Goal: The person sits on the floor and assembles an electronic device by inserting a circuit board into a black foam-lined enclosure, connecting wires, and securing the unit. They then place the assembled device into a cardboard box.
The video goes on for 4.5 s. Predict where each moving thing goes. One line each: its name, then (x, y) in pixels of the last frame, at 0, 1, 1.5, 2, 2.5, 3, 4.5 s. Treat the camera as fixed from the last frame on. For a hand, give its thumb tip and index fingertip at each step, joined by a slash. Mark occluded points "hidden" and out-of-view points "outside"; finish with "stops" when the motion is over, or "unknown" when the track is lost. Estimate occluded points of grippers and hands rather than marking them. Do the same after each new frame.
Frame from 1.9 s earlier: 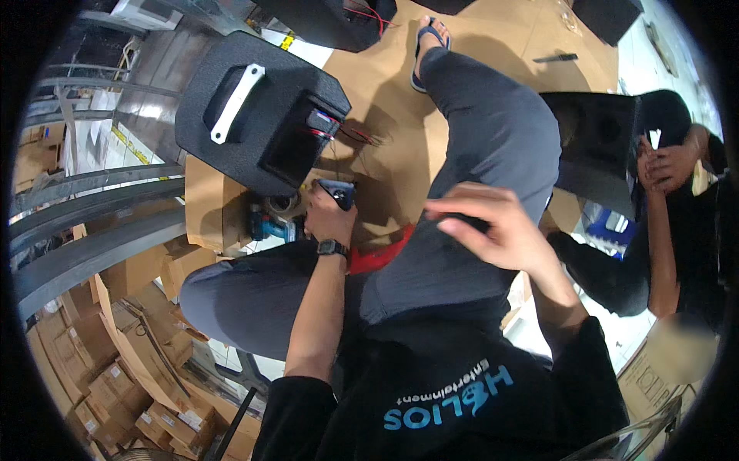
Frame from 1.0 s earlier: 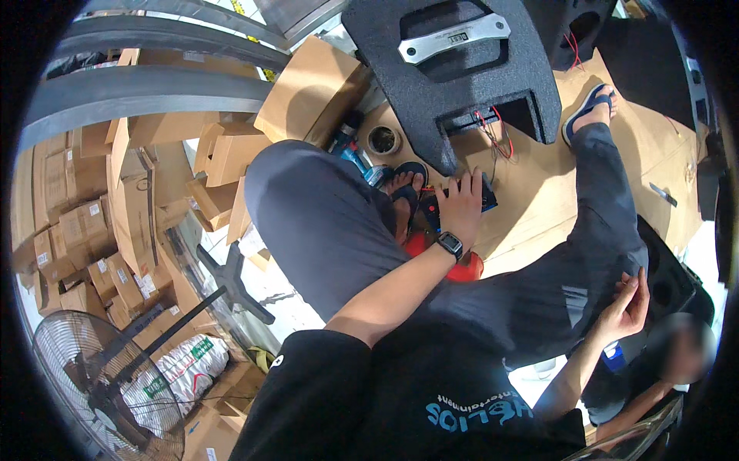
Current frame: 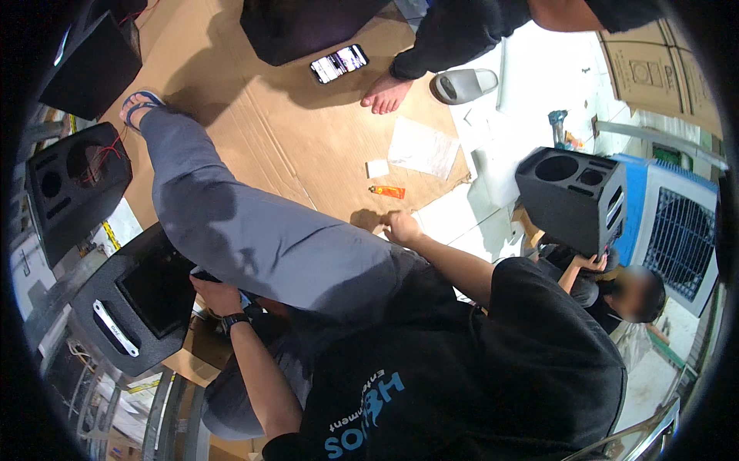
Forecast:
black amplifier panel with circuit board: (206, 277) (230, 286) (223, 332) (231, 332) (217, 325) (257, 316) (256, 315)
orange glue tube: (388, 191) (388, 143) (206, 296) (208, 277) (145, 249) (172, 257) (176, 293)
left hand: (226, 268)/(188, 273) (249, 291)/(211, 297) (250, 343)/(208, 353) (255, 336)/(211, 335) (234, 356)/(194, 317) (269, 351)/(224, 294) (270, 350)/(234, 294)
right hand: (385, 231)/(382, 221) (384, 138)/(388, 134) (210, 304)/(196, 299) (209, 288)/(198, 277) (139, 268)/(130, 248) (157, 271)/(164, 259) (188, 315)/(177, 308)

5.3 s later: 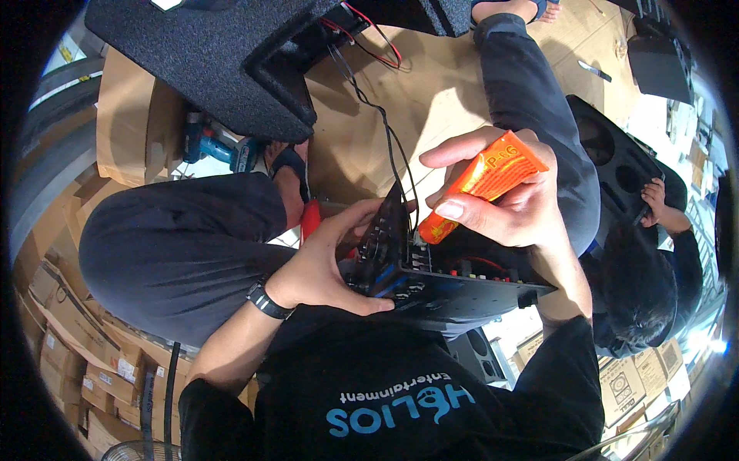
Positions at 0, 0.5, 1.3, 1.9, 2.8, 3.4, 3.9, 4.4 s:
orange glue tube: (483, 184) (476, 185) (493, 203) (501, 203) (496, 203) (518, 159) (510, 179) (484, 194)
right hand: (438, 212)/(432, 173) (435, 212)/(423, 167) (447, 221)/(446, 182) (469, 223)/(475, 188) (467, 226)/(474, 196) (506, 163)/(514, 137) (489, 189)/(505, 163) (456, 212)/(472, 193)

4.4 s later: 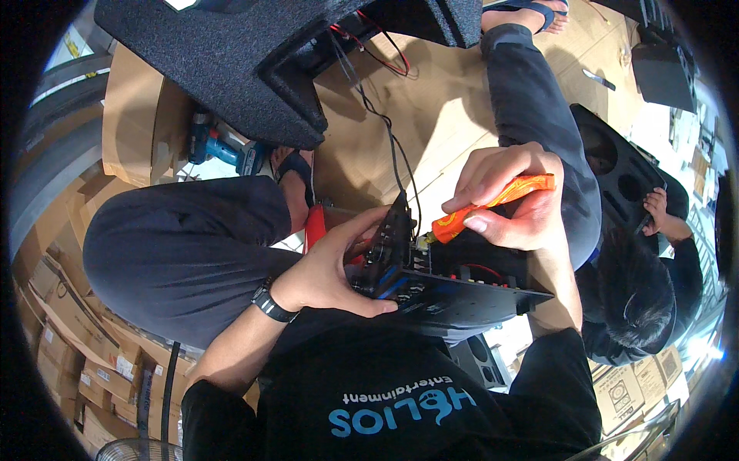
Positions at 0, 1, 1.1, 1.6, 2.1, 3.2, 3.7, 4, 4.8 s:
black amplifier panel with circuit board: (430, 286) (430, 280) (428, 281) (427, 284) (425, 288) (427, 288) (427, 289) (425, 274) (388, 165)
orange glue tube: (491, 204) (546, 152) (527, 161) (446, 195) (448, 206) (459, 210) (510, 164) (566, 130) (564, 99)
left hand: (388, 312)/(389, 209) (383, 308)/(382, 208) (383, 308)/(383, 208) (384, 309)/(385, 209) (385, 313)/(382, 210) (386, 313)/(387, 209) (382, 308)/(388, 207) (372, 294)/(381, 201) (331, 197)/(313, 126)
right hand: (463, 221)/(479, 203) (553, 192)/(549, 138) (520, 201)/(525, 125) (447, 220)/(451, 175) (448, 227)/(446, 189) (454, 228)/(460, 195) (488, 195)/(514, 147) (550, 154)/(571, 94) (553, 102)/(560, 104)

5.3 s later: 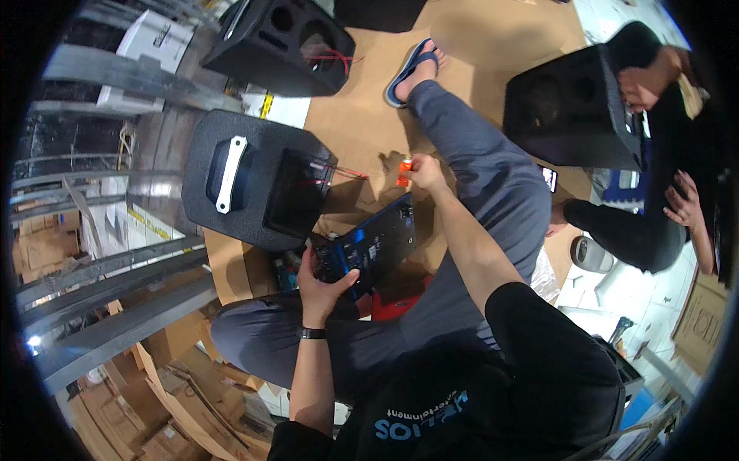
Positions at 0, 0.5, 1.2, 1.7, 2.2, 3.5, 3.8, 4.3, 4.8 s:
black amplifier panel with circuit board: (367, 248) (364, 251) (367, 248) (368, 246) (353, 245) (332, 251) stops
orange glue tube: (405, 173) (412, 186) (418, 176) (412, 189) (405, 192) (388, 185) (383, 174) (368, 180) (366, 179)
left hand: (354, 271)/(317, 243) (370, 272)/(336, 244) (370, 268)/(342, 242) (372, 266)/(343, 241) (366, 263)/(330, 246) (351, 197)/(340, 199) (317, 168)/(312, 171) (330, 192)/(329, 184) (323, 179)/(327, 177)
right hand: (403, 175)/(409, 167) (412, 186)/(419, 182) (414, 177)/(421, 174) (412, 191)/(414, 183) (402, 193)/(404, 188) (388, 191)/(382, 179) (383, 180)/(388, 175) (370, 191)/(365, 178) (368, 187)/(361, 179)

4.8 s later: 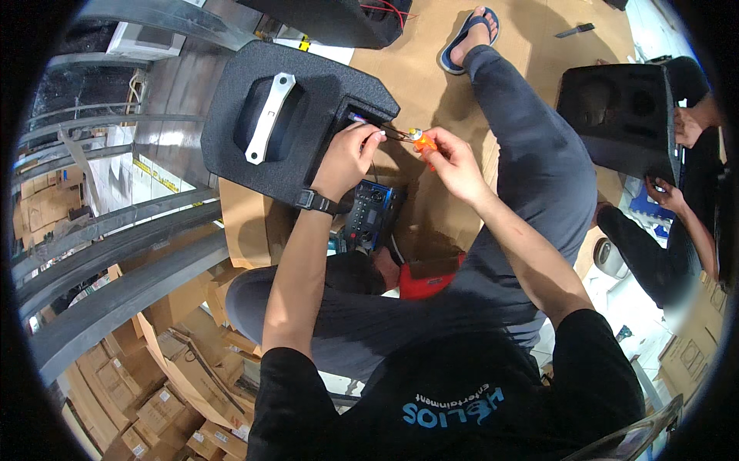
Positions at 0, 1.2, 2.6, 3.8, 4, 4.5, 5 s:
orange glue tube: (424, 143) (425, 150) (421, 152) (426, 154) (426, 154) (452, 175) (454, 176)
left hand: (378, 136)/(380, 135) (386, 140)/(386, 139) (391, 148)/(389, 144) (383, 142)/(386, 139) (382, 141)/(384, 138) (384, 145)/(383, 143) (387, 149)/(385, 144)
right hand: (426, 152)/(419, 142) (419, 154)/(418, 141) (419, 156)/(419, 145) (421, 159)/(418, 147) (422, 160)/(419, 149) (453, 173)/(453, 171) (416, 142)/(415, 141)

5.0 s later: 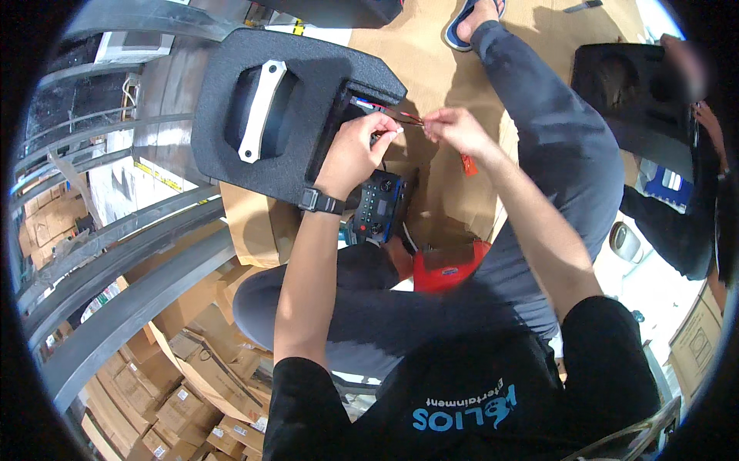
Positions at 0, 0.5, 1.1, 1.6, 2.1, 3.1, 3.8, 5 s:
black amplifier panel with circuit board: (381, 207) (381, 207) (381, 207) (386, 194) (392, 205) (415, 239) stops
red and black wire with white connector: (409, 121) (398, 131) (394, 123) (402, 120) (403, 130) (381, 156) (391, 156) (395, 155)
left hand: (395, 135)/(392, 129) (400, 139)/(391, 128) (391, 145)/(386, 144) (410, 208)/(366, 193) (406, 217)/(366, 196) (413, 257)/(371, 234) (413, 256)/(366, 223) (413, 254)/(368, 219)
right hand: (426, 125)/(424, 124) (406, 136)/(401, 133) (399, 153)/(394, 151) (399, 166)/(393, 165) (413, 170)/(410, 169) (421, 195)/(419, 192) (425, 193)/(425, 189) (432, 196)/(440, 190)

